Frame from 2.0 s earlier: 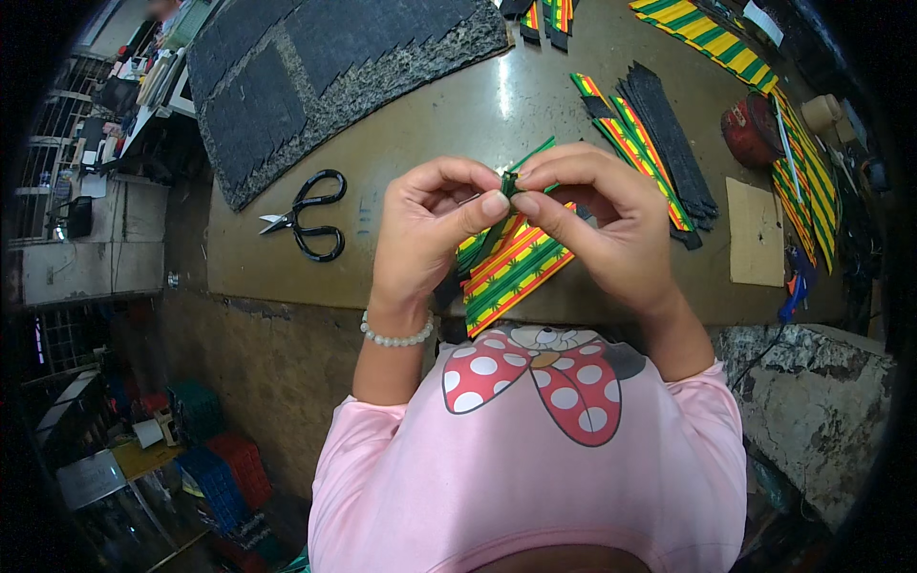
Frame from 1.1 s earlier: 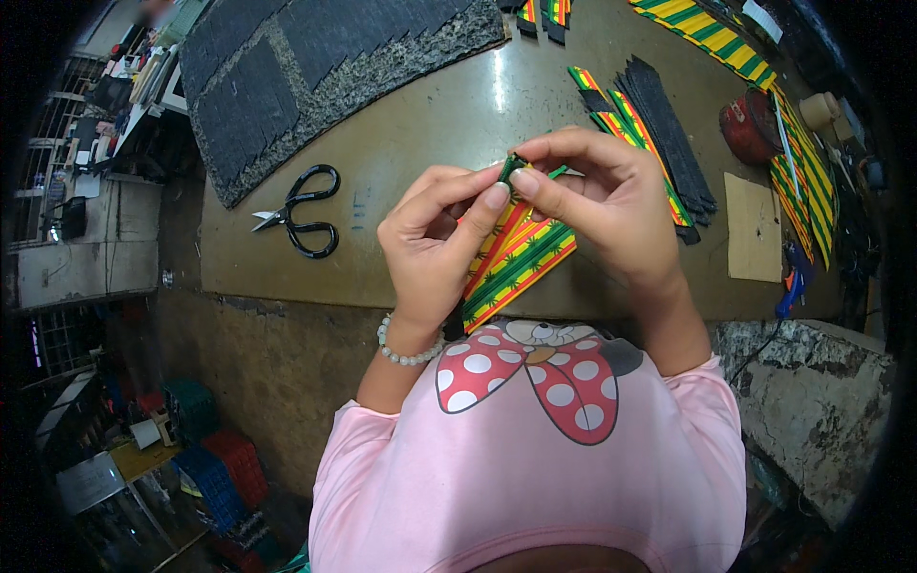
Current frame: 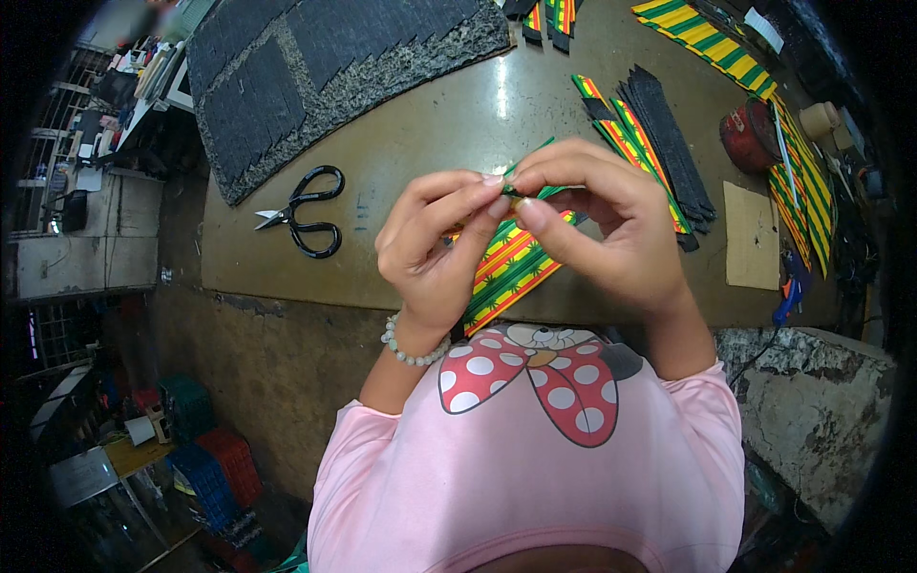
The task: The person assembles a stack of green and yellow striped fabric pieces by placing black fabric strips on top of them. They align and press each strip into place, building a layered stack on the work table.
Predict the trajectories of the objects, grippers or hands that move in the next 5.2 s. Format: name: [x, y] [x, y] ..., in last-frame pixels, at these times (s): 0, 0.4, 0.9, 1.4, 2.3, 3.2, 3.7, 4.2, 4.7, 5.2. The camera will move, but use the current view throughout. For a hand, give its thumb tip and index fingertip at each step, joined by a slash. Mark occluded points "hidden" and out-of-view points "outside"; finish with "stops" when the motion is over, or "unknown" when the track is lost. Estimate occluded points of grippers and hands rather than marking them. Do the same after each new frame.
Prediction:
patterned fabric panel with black backing: [510, 265] [510, 265] [510, 265] [510, 265] [510, 265] [540, 225] [537, 233] [529, 227] [520, 230] [540, 172]
patterned strip with black backing: [507, 201] [514, 202] [486, 205] [647, 163] [817, 229] hidden hidden hidden hidden hidden
patterned strip with black backing: [502, 203] [510, 205] [481, 207] [642, 163] [647, 133] hidden hidden hidden hidden hidden
left hand: [503, 204]/[493, 180] [508, 202]/[502, 181] [485, 163]/[479, 142] [509, 126]/[490, 76] [608, 121]/[604, 108] [510, 188]/[500, 148] [516, 157]/[511, 144] [511, 150]/[508, 143] [508, 149]/[504, 136] [475, 172]/[470, 137]
right hand: [525, 206]/[515, 187] [518, 205]/[522, 176] [495, 206]/[492, 183] [655, 130]/[649, 96] [836, 207]/[836, 182] [569, 151]/[561, 136] [532, 159]/[523, 158] [517, 150]/[517, 158] [512, 148]/[508, 151] [636, 155]/[628, 142]

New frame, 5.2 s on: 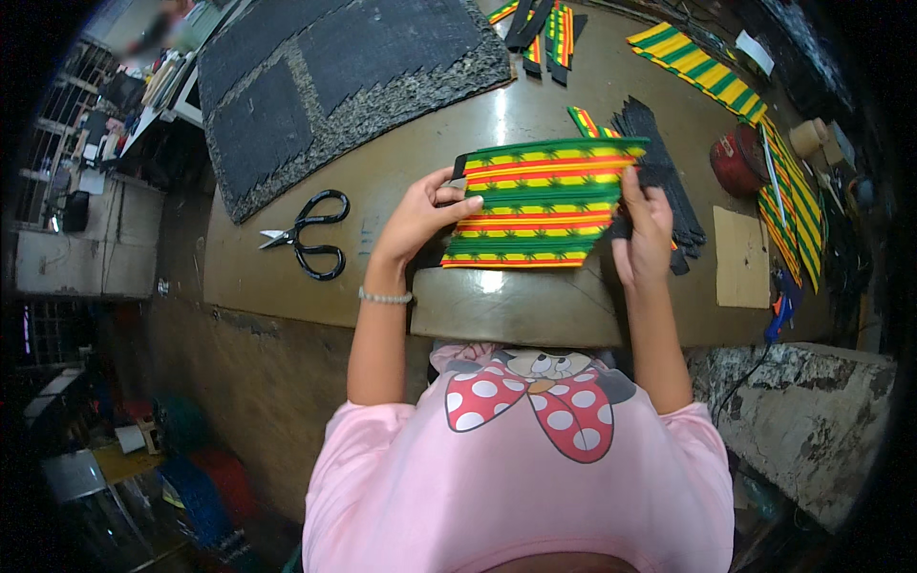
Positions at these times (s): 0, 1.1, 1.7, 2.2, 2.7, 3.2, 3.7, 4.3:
patterned fabric panel with black backing: [539, 203] [518, 265] [534, 276] [524, 275] [476, 225] [476, 230] [469, 219] [474, 225]
patterned strip with black backing: hidden [556, 261] [571, 269] [568, 256] [585, 227] [528, 209] [560, 275] [675, 253]
left hand: [475, 201]/[471, 167] [516, 214]/[502, 201] [526, 231]/[519, 225] [506, 224]/[495, 215] [539, 229]/[534, 202] [549, 263]/[528, 230] [553, 261]/[556, 207] [540, 271]/[525, 195]
right hand: [629, 185]/[620, 173] [531, 210]/[559, 211] [545, 227]/[568, 221] [531, 202]/[546, 215] [615, 221]/[604, 194] [563, 263]/[567, 255] [626, 312]/[622, 297] [745, 180]/[732, 155]

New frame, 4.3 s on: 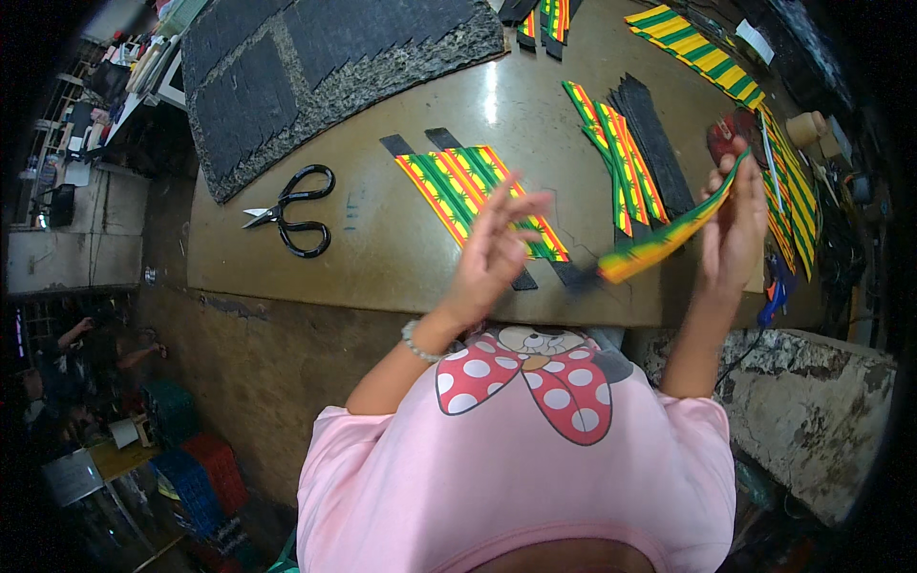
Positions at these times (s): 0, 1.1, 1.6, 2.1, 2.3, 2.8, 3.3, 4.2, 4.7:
patterned fabric panel with black backing: [466, 198] [503, 254] [533, 263] [546, 256] [546, 252] [545, 250] [545, 261] [496, 226] [470, 209]
patterned strip with black backing: [673, 232] [591, 142] stops
patterned strip with black backing: hidden hidden hidden hidden hidden hidden [566, 261] [525, 238] [543, 313]
left hand: [535, 245]/[518, 167] [492, 212]/[467, 188] [498, 220]/[495, 209] [505, 218]/[510, 205] [506, 223]/[512, 210] [506, 211]/[513, 195] [498, 216]/[513, 205] [500, 215]/[490, 181] [505, 229]/[513, 186]
right hand: [746, 162]/[732, 137] [511, 201]/[501, 185] [528, 220]/[533, 207] [537, 223]/[543, 211] [540, 219]/[541, 209] [530, 203]/[528, 194] [501, 195]/[495, 201] [513, 210]/[525, 164] [557, 318]/[539, 310]

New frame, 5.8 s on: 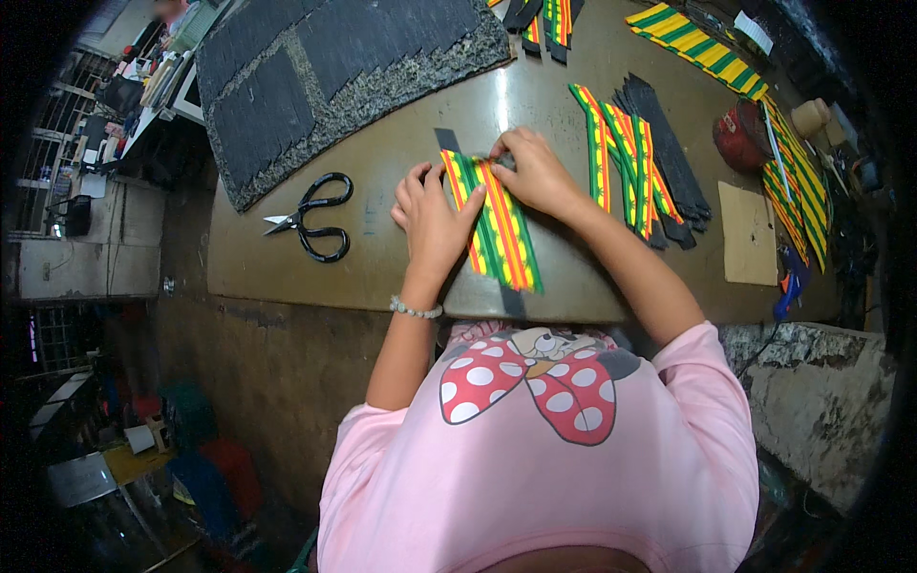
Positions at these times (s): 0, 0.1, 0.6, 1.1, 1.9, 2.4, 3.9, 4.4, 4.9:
patterned fabric panel with black backing: [493, 222] [487, 225] [498, 243] [514, 248] [421, 326] [481, 199] [451, 149] [486, 191] [503, 211]
patterned strip with black backing: [512, 225] [506, 229] [524, 252] [537, 254] [551, 212] [599, 237] [606, 177] stops
patterned strip with black backing: hidden hidden hidden hidden hidden hidden [476, 153] [508, 197] [524, 224]
left hand: [480, 191]/[438, 171] [474, 181]/[432, 157] [505, 201]/[491, 190] [511, 210]/[505, 199] [290, 460]/[277, 475] [494, 194]/[504, 181] [406, 135]/[406, 108] [480, 166]/[466, 134] [500, 178]/[491, 172]
right hand: [491, 170]/[500, 152] [486, 170]/[487, 157] [515, 198]/[510, 191] [531, 209]/[532, 195] [603, 144]/[598, 157] [658, 209]/[650, 198] [520, 244]/[509, 244] [527, 151]/[501, 120] [520, 180]/[513, 170]

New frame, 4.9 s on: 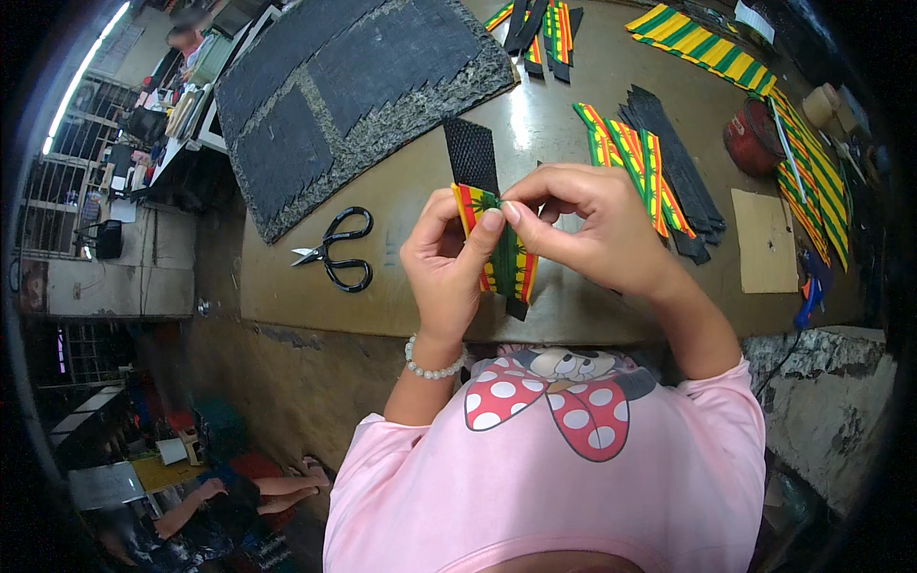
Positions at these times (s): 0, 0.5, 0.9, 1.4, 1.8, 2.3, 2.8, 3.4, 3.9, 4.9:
patterned fabric panel with black backing: [502, 246] [504, 250] [450, 319] [465, 217] [385, 213] [396, 157] [585, 198] hidden hidden hidden
patterned strip with black backing: [521, 258] [525, 265] [548, 231] [595, 230] [593, 252] [642, 170] hidden hidden hidden hidden
bunch of patterned strips: [636, 165] [636, 165] [636, 165] [636, 165] [636, 165] [636, 165] [602, 177] [560, 160] [580, 160] [589, 134]
left hand: [497, 215]/[489, 209] [509, 245]/[489, 232] [283, 398]/[286, 400] [447, 204]/[482, 196] [416, 199]/[423, 175] [427, 188]/[450, 171] [581, 221]/[557, 182] [548, 191]/[522, 158] [521, 221]/[526, 201] [562, 277]/[579, 270]
right hand: [513, 217]/[509, 207] [497, 223]/[486, 221] [599, 127]/[583, 127] [663, 216]/[658, 200] [673, 250]/[678, 235] [615, 102]/[605, 62] [637, 176]/[656, 195] [568, 224]/[600, 161] [594, 227]/[605, 161] [610, 186]/[626, 158]

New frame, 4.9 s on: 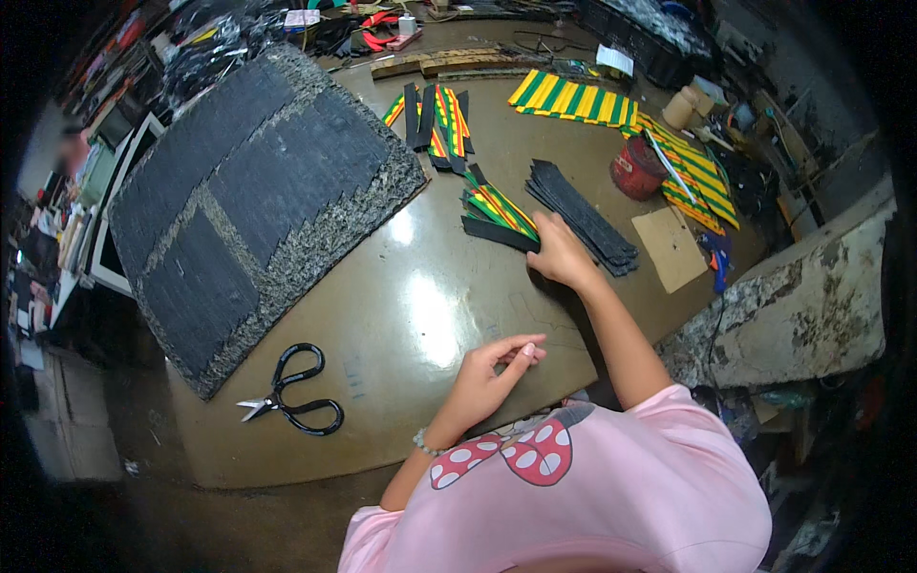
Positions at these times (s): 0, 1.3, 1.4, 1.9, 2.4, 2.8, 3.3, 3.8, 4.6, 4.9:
bunch of patterned strips: [499, 215] [434, 133] [434, 133] [434, 133] [434, 133] [434, 133] [434, 133] hidden hidden hidden
green and yellow striped fabric sheet: [575, 102] [613, 96] [598, 72] [482, 349] [479, 322] stops
black fabric strip: hidden hidden hidden hidden [576, 210] [591, 203] [648, 211] [505, 411] [493, 399] [493, 399]
left hand: [532, 350]/[539, 339] [483, 332]/[484, 322] [476, 324]/[475, 305] [446, 353]/[399, 320] [506, 350]/[484, 311] [510, 349]/[486, 313] [392, 400]/[392, 385] [467, 419]/[463, 415] [461, 404]/[453, 406] [461, 405]/[455, 406]
right hand: [530, 256]/[537, 227] [569, 50]/[570, 57] [607, 12]/[603, 0] [549, 392]/[542, 340] [545, 180]/[551, 174] [570, 180]/[569, 183] [672, 164]/[669, 171] [506, 407]/[501, 392] [500, 396]/[521, 391] [501, 396]/[522, 392]

